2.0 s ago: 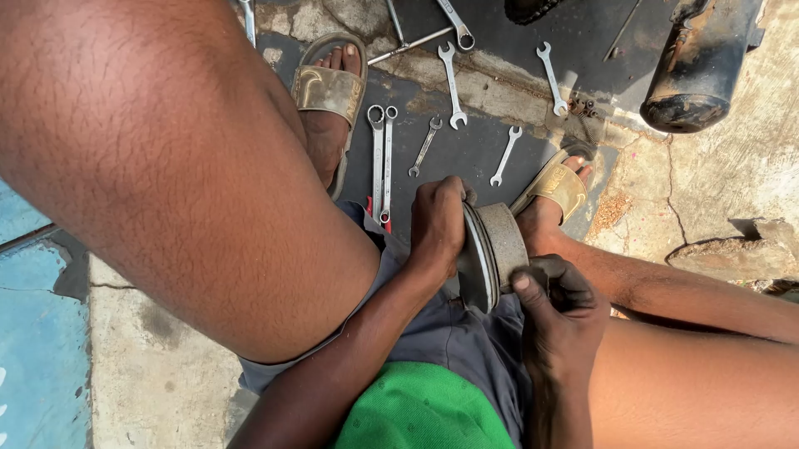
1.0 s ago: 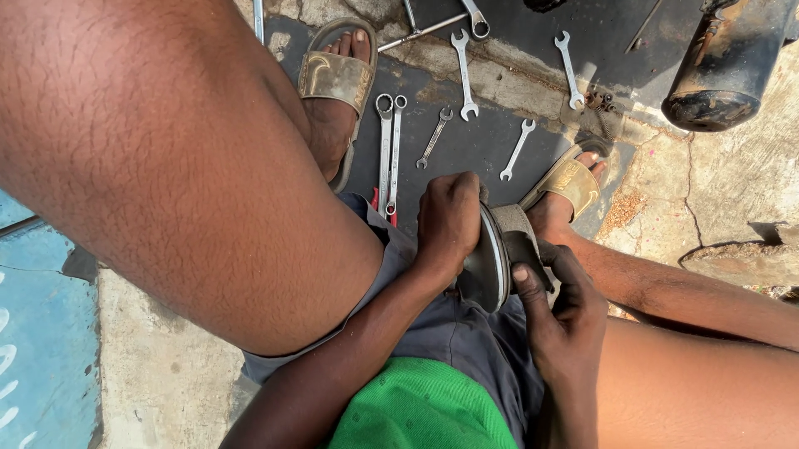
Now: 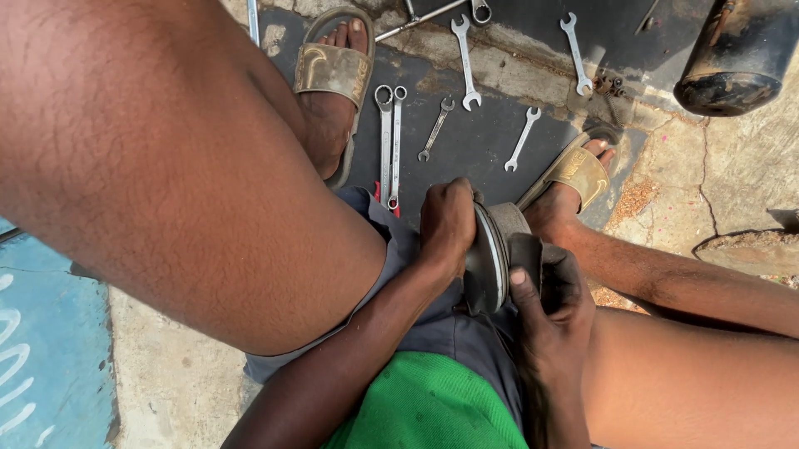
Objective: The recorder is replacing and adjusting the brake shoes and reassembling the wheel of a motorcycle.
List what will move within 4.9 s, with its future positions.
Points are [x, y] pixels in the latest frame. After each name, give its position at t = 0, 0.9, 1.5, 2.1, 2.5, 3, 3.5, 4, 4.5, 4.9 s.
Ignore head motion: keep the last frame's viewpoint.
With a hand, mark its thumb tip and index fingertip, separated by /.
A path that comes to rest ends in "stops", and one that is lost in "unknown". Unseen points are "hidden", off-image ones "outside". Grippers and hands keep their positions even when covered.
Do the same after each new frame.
drum brake plate with shoes: [496, 256] [510, 268] [504, 272] [502, 276] [507, 296] [600, 316] [601, 317] [552, 308] [541, 288] [529, 281]
dark folded sandpaper piece: [526, 257] [623, 240] [587, 241] [545, 270] [560, 244] [721, 345] [670, 335] [610, 322] [539, 307] [538, 297]
left hand: [464, 190]/[471, 215] [486, 201]/[484, 226] [488, 205]/[483, 229] [494, 201]/[486, 226] [496, 223]/[486, 242] [563, 291]/[542, 302] [561, 254]/[550, 270] [530, 231]/[522, 249] [518, 215]/[514, 231] [509, 205]/[504, 224]
right hand: [511, 268]/[519, 254] [609, 253]/[587, 242] [590, 264]/[560, 255] [547, 283]/[555, 311] [558, 260]/[562, 279] [708, 351]/[696, 332] unknown

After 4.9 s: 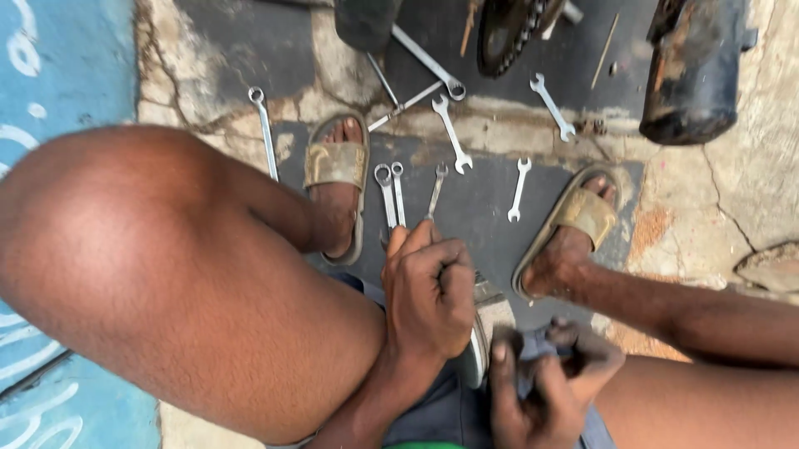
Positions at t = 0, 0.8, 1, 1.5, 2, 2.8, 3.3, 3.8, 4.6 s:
drum brake plate with shoes: [488, 331] [475, 308] [472, 313] [466, 322] [479, 331] [481, 324] [475, 328] [429, 344] [520, 366]
dark folded sandpaper piece: [507, 342] [485, 350] [457, 389] [411, 366] [362, 351] [424, 359] [504, 344] [571, 303] [591, 298]
left hand: [459, 268]/[462, 283] [430, 236]/[445, 258] [430, 240]/[436, 256] [429, 247]/[442, 275] [448, 247]/[449, 267] [460, 242]/[459, 246] [450, 249]/[457, 275] [417, 250]/[417, 292] [468, 277]/[476, 316]
right hand: [505, 331]/[531, 337] [499, 348]/[516, 356] [502, 342]/[524, 359] [520, 333]/[532, 348] [500, 332]/[507, 354] [501, 323]/[523, 326] [562, 297]/[573, 318] [558, 273]/[541, 269] [568, 302]/[553, 296]

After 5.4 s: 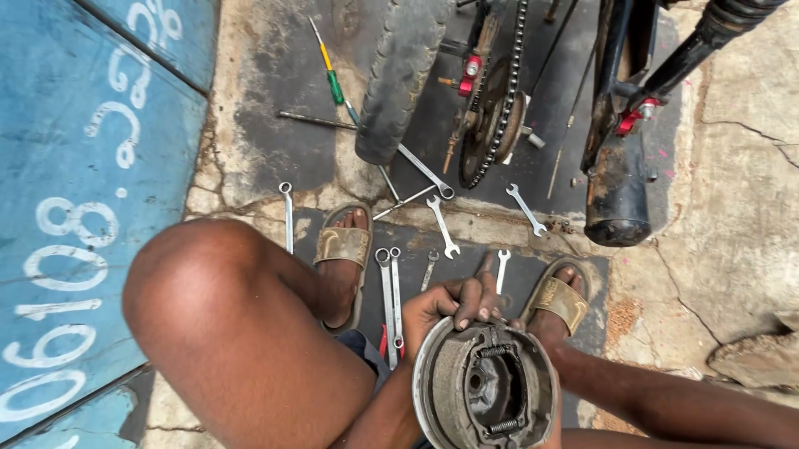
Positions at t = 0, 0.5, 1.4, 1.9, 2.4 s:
drum brake plate with shoes: [487, 384] [487, 405] [476, 411] [457, 399] [473, 394]
dark folded sandpaper piece: [491, 280] [469, 244] stops
left hand: [457, 304]/[455, 320] [464, 326]/[458, 346] [462, 338]/[459, 359] [457, 316]/[466, 333] [452, 299]/[477, 311]

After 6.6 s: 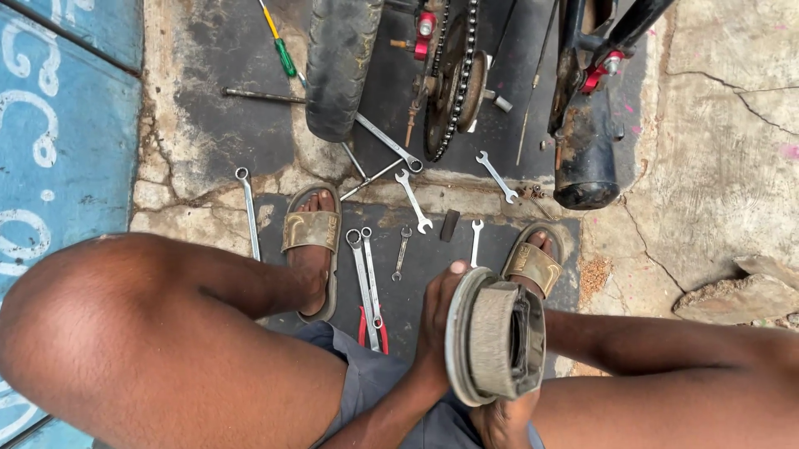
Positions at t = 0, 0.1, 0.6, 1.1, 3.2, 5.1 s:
drum brake plate with shoes: [496, 337] [483, 330] [494, 309] [464, 300] [694, 232] [681, 243]
left hand: [497, 305]/[492, 272] [469, 286]/[493, 265] [496, 275]/[491, 269] [495, 304]/[484, 263] outside outside
right hand: [511, 356]/[509, 328] [508, 350]/[503, 329] [516, 347]/[492, 331] [499, 330]/[477, 334] outside/[754, 194] [751, 242]/[628, 226]

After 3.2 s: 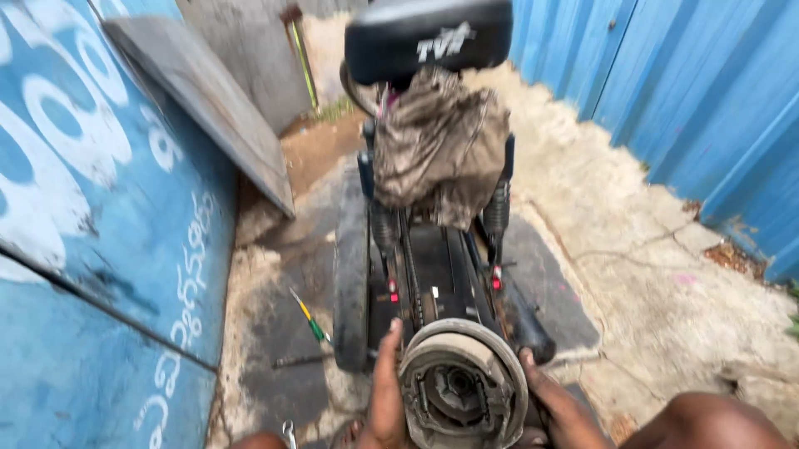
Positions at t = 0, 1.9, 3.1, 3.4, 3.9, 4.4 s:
drum brake plate with shoes: [462, 387] [474, 397] [500, 415] [502, 414] [496, 414] [512, 424]
left hand: [397, 324]/[442, 325] outside/[449, 383] outside/[471, 371] outside/[470, 363] outside/[424, 361] outside/[439, 373]
right hand: [528, 356]/[498, 372] [545, 400]/[513, 419] [572, 427]/[529, 426] [579, 414]/[528, 416] [602, 431]/[548, 389] [575, 436]/[555, 383]

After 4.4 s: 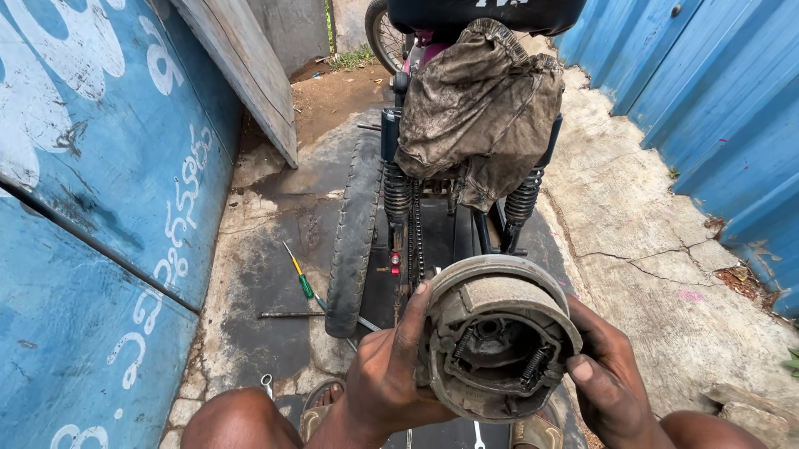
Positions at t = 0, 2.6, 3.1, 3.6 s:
drum brake plate with shoes: [497, 340] hidden hidden [652, 266]
spoked motorcycle wheel: [356, 237] [348, 229] [346, 215] [350, 216]
left hand: [487, 391]/[417, 288] [360, 223]/[311, 180] [331, 213]/[286, 175] [347, 194]/[301, 167]

